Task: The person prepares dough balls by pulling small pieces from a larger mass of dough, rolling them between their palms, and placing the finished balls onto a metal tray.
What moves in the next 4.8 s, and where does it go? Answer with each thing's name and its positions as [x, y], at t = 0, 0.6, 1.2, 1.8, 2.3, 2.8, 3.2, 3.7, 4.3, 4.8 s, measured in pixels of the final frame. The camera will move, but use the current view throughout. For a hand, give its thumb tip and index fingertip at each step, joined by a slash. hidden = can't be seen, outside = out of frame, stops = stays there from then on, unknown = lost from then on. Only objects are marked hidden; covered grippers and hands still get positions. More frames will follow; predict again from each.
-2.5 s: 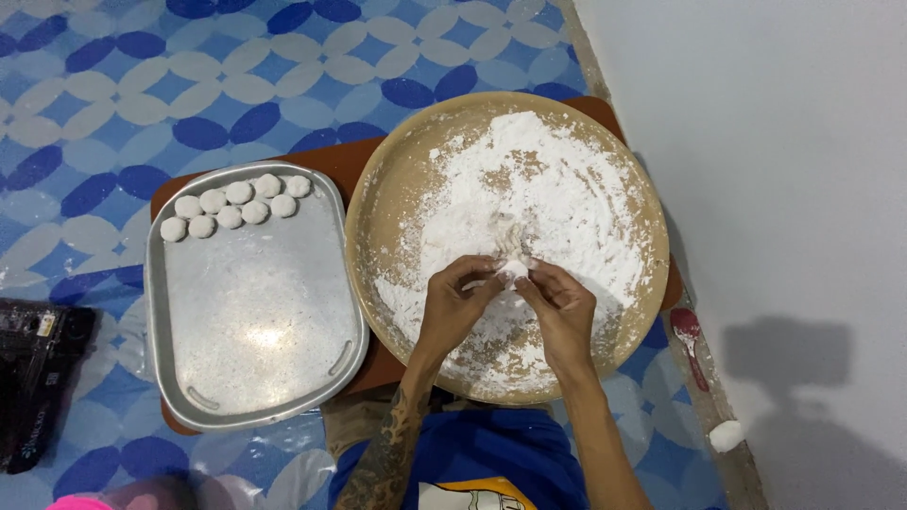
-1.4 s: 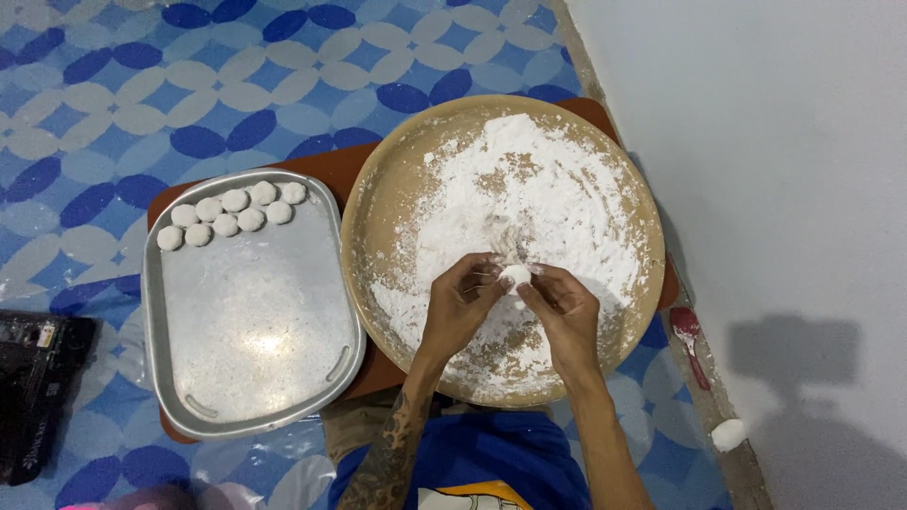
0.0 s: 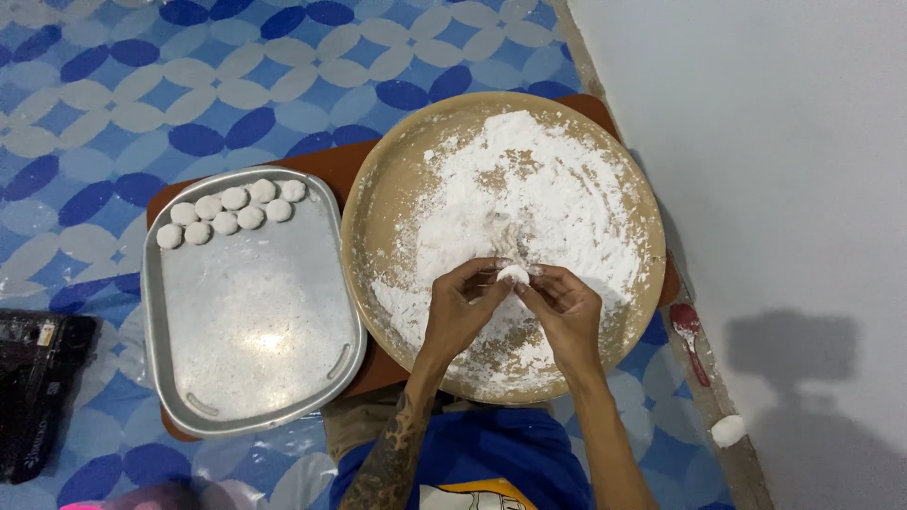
white dough ball: [513, 276] [513, 272] [515, 272] [516, 270] [519, 269] [521, 272] [525, 271] [541, 272] [595, 289] [624, 298]
left hand: [514, 284]/[507, 266] [506, 281]/[499, 268] [508, 282]/[499, 268] [511, 283]/[504, 268] [512, 275]/[508, 259] [516, 280]/[507, 271] [518, 281]/[511, 267] [532, 281]/[527, 260] [582, 301]/[582, 277] [610, 306]/[606, 297]
right hand: [517, 290]/[531, 271] [518, 284]/[531, 265] [525, 280]/[537, 264] [525, 279]/[538, 263] [516, 283]/[532, 261] [528, 280]/[540, 263] [534, 278]/[546, 264] [544, 283]/[556, 268] [592, 300]/[610, 288] [619, 305]/[630, 302]

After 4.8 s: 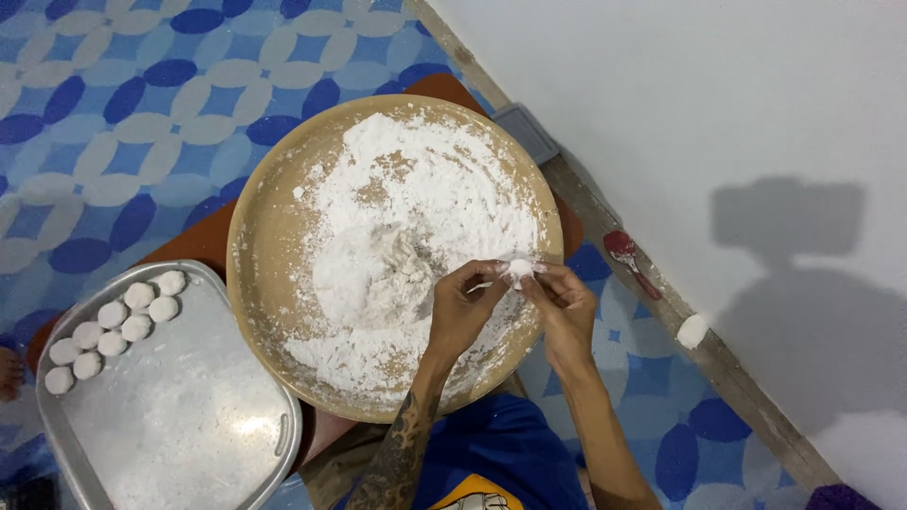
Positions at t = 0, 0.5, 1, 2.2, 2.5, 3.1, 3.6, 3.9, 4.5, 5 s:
white dough ball: [519, 269] [507, 268] [465, 266] [199, 296] stops
left hand: [512, 280]/[507, 273] [502, 280]/[495, 266] [461, 278]/[454, 262] [186, 337]/[169, 321] [188, 326]/[177, 310] [189, 321]/[177, 306] [271, 286]/[252, 265] [381, 274]/[341, 232] [382, 272]/[345, 237] [373, 273]/[349, 239]
right hand: [520, 276]/[532, 267] [517, 272]/[526, 262] [469, 276]/[477, 258] [203, 298]/[196, 281] [202, 302]/[193, 285] [203, 303]/[191, 288] [315, 232]/[308, 215] [356, 249]/[349, 227] [369, 237]/[365, 220] [384, 245]/[381, 228]

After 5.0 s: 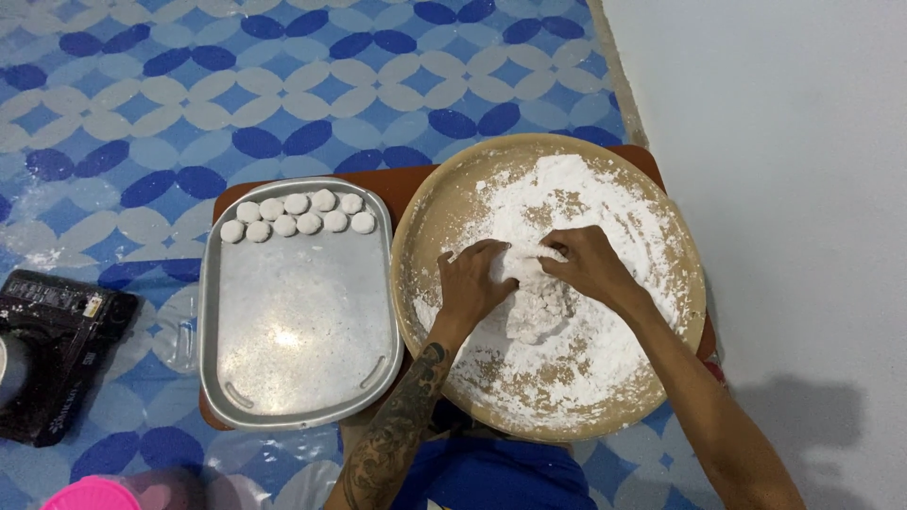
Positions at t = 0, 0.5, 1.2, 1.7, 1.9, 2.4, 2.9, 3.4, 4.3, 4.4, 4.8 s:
white dough piece: [550, 255] [572, 265] [648, 259] [595, 299] [590, 298] [616, 293] [594, 311] [574, 327] [578, 341] [640, 333] [623, 324]
small dough scrap: hidden hidden hidden hidden hidden hidden hidden hidden [547, 337] [516, 320] [541, 258]
left hand: [513, 284]/[507, 247] [511, 284]/[508, 248] [516, 282]/[508, 243] [521, 297]/[516, 247] [521, 311]/[515, 269] [522, 314]/[515, 279] [566, 334]/[565, 305] [571, 346]/[566, 318] [559, 355]/[557, 337] [525, 332]/[526, 319] [538, 263]/[543, 255]
right hand: [540, 267]/[542, 252] [564, 276]/[566, 258] [639, 278]/[648, 248] [590, 302]/[592, 293] [587, 303]/[590, 295] [614, 295]/[617, 277] [609, 323]/[610, 305] [581, 334]/[585, 320] [589, 346]/[596, 330] [637, 335]/[645, 319] [610, 336]/[625, 314]

